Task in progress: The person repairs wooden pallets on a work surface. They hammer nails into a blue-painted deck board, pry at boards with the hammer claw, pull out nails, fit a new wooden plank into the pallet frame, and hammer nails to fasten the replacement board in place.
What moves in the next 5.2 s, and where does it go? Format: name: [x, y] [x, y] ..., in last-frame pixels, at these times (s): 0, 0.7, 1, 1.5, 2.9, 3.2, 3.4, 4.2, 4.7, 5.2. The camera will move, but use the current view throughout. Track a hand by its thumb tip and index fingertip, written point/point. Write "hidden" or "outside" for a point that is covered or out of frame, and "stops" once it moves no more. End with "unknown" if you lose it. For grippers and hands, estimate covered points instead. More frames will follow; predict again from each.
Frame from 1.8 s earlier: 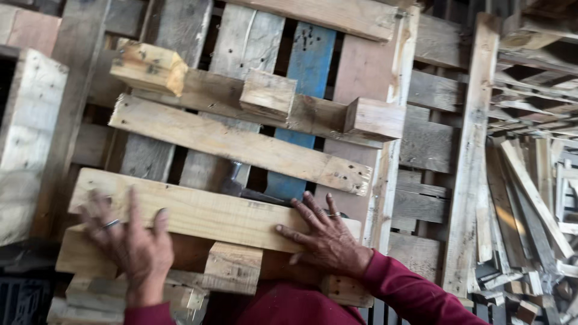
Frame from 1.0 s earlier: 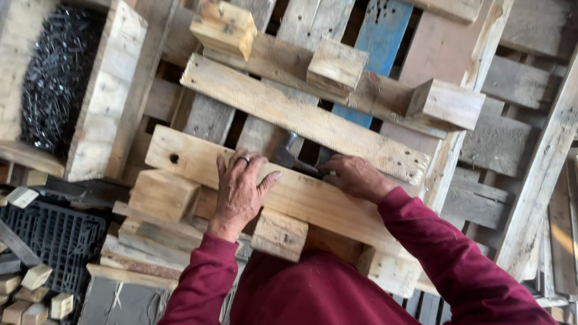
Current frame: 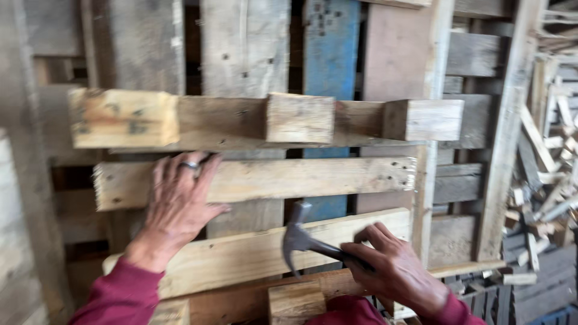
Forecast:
claw hammer with black handle: [341, 255] [342, 222] stops
wooden plank with jagged ends and nail holes: [257, 180] [317, 127] [295, 127] [309, 128] [240, 42] stops
left hand: [229, 211]/[218, 154] [225, 165]/[199, 93] [407, 164]/[411, 96] [408, 160]/[418, 107] [426, 176]/[415, 133] [345, 213]/[331, 193] [313, 227]/[300, 211] outside outside outside
right hand: [359, 259]/[351, 234] [458, 132]/[456, 117] [447, 140]/[441, 122] [432, 148]/[432, 130] unknown

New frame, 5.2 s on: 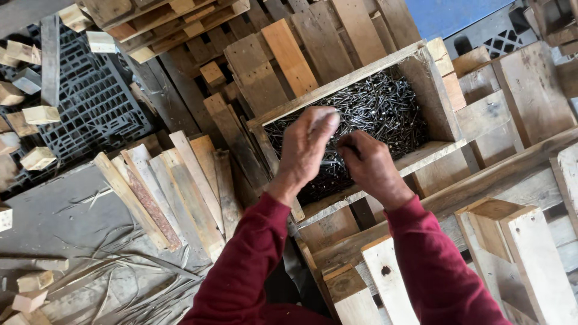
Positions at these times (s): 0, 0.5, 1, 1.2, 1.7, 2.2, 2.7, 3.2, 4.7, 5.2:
handful of dark nails: hidden [306, 142] [313, 156] [331, 155] [299, 146] [314, 172] [404, 278] outside outside outside
left hand: [334, 116]/[339, 115] [285, 107]/[311, 122] [302, 126]/[316, 126] [308, 121]/[333, 130] [277, 122]/[294, 125] [310, 150]/[324, 142] [417, 261]/[424, 259] outside outside outside
right hand: [340, 148]/[340, 143] [344, 139]/[347, 133] [363, 160]/[363, 158] [346, 162]/[346, 154] [341, 148]/[342, 136] [366, 195]/[366, 181] outside outside outside outside

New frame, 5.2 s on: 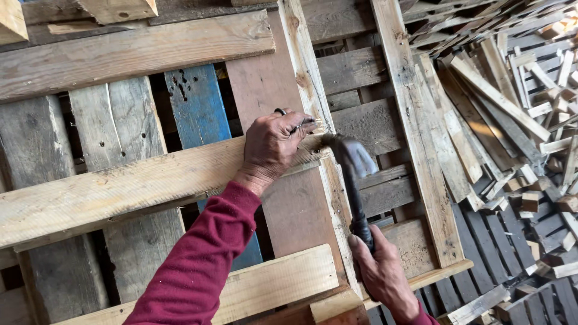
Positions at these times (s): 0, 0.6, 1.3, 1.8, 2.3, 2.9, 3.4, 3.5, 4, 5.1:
claw hammer with black handle: [357, 209] [397, 185] [377, 226] [346, 230] [502, 186] outside [566, 243] [556, 236] [510, 206] [350, 207]
handful of dark nails: [296, 128] [299, 124] [290, 122] [290, 132] [263, 94] [255, 86] [254, 89] [256, 91] [232, 88] [280, 145]
left hand: [314, 127]/[311, 121] [311, 120]/[312, 114] [301, 126]/[288, 129] [301, 132]/[288, 134] [273, 89]/[260, 90] [260, 82]/[256, 80] [262, 77]/[257, 87] [267, 82]/[261, 90] [254, 84]/[246, 93] [294, 150]/[287, 142]
right hand: [353, 239]/[354, 244] [389, 235]/[384, 228] [360, 266]/[356, 266] [339, 262]/[343, 264] [428, 245]/[413, 241] [551, 230]/[515, 226] outside/[547, 228] outside/[557, 246] [411, 217]/[398, 210] [346, 237]/[348, 242]

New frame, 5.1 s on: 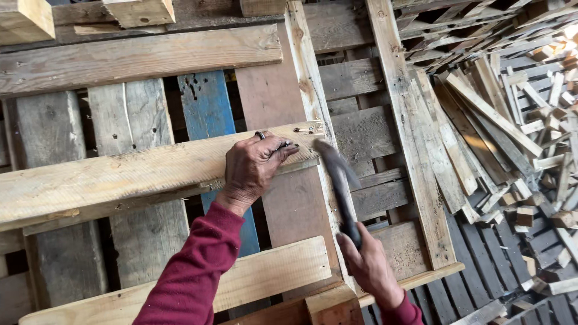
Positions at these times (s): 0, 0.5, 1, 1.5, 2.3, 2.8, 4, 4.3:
claw hammer with black handle: [346, 206] [345, 205] [359, 199] [374, 190] [510, 240] [394, 180] [171, 216] [113, 206]
handful of dark nails: [283, 145] [286, 146] [236, 103] [231, 101] [232, 101] [216, 101] outside outside
left hand: [296, 150]/[289, 143] [298, 150]/[293, 147] [240, 96]/[246, 97] [238, 96]/[237, 103] [234, 96]/[237, 91] [219, 86]/[224, 90] outside [0, 166]/outside
right hand: [341, 236]/[343, 242] [354, 239]/[354, 246] [373, 224]/[372, 240] [380, 213]/[381, 229] [444, 222]/[425, 223] [361, 208]/[353, 209] [169, 248]/[189, 248] [108, 250]/[136, 246]

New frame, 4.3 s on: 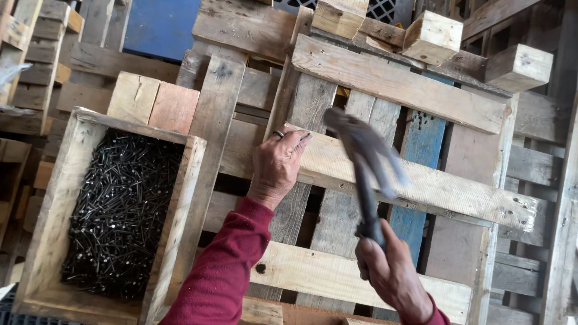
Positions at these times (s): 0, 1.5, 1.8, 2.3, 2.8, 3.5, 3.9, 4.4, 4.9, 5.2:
claw hammer with black handle: [366, 203] [383, 190] [377, 194] [368, 203] [544, 261] [344, 206] [447, 227] [375, 203] [365, 222] [372, 232]
handful of dark nails: [299, 141] [280, 123] [279, 126] [277, 127] [272, 119] [266, 123] [264, 124] [246, 131] [297, 152] [270, 151]
left hand: [308, 137]/[305, 131] [300, 115]/[289, 136] [300, 117]/[288, 137] [299, 118]/[284, 142] [273, 105]/[276, 123] [272, 105]/[262, 115] [271, 106]/[258, 116] [259, 121]/[264, 126] [311, 149]/[311, 149] [291, 146]/[291, 150]
right hand: [366, 238]/[360, 239] [407, 190]/[392, 216] [398, 192]/[380, 221] [383, 216]/[367, 234] [571, 275]/[507, 242] [356, 221]/[350, 233] [412, 214]/[391, 206] [357, 226]/[351, 228] [361, 244]/[360, 247] [368, 263]/[359, 265]

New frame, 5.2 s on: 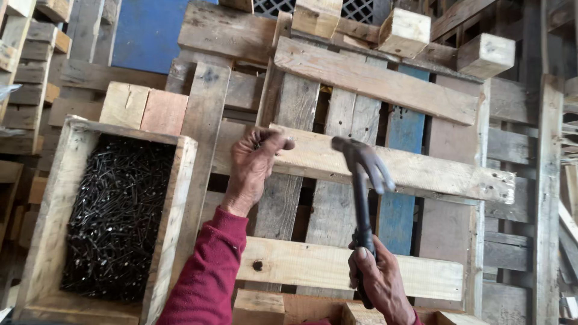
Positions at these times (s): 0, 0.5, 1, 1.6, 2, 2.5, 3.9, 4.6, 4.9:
claw hammer with black handle: [362, 217] [376, 213] [521, 278] [519, 230] [522, 230] [419, 203] outside [467, 255] outside
handful of dark nails: [258, 143] [287, 156] [256, 119] [261, 107] [252, 105] [233, 113] [388, 148] [377, 121] [387, 121]
left hand: [278, 137]/[278, 141] [298, 149]/[299, 144] [267, 104]/[272, 107] [269, 92]/[254, 96] [256, 89]/[253, 95] [233, 91]/[245, 106] [403, 144]/[402, 140] [390, 119]/[378, 123] [392, 117]/[388, 117]
right hand: [359, 245]/[353, 250] [373, 254]/[358, 247] [441, 265]/[428, 233] [487, 223]/[449, 219] [552, 219]/[498, 212] [393, 231]/[380, 233] [571, 315]/[526, 291] [469, 266]/[452, 274] outside

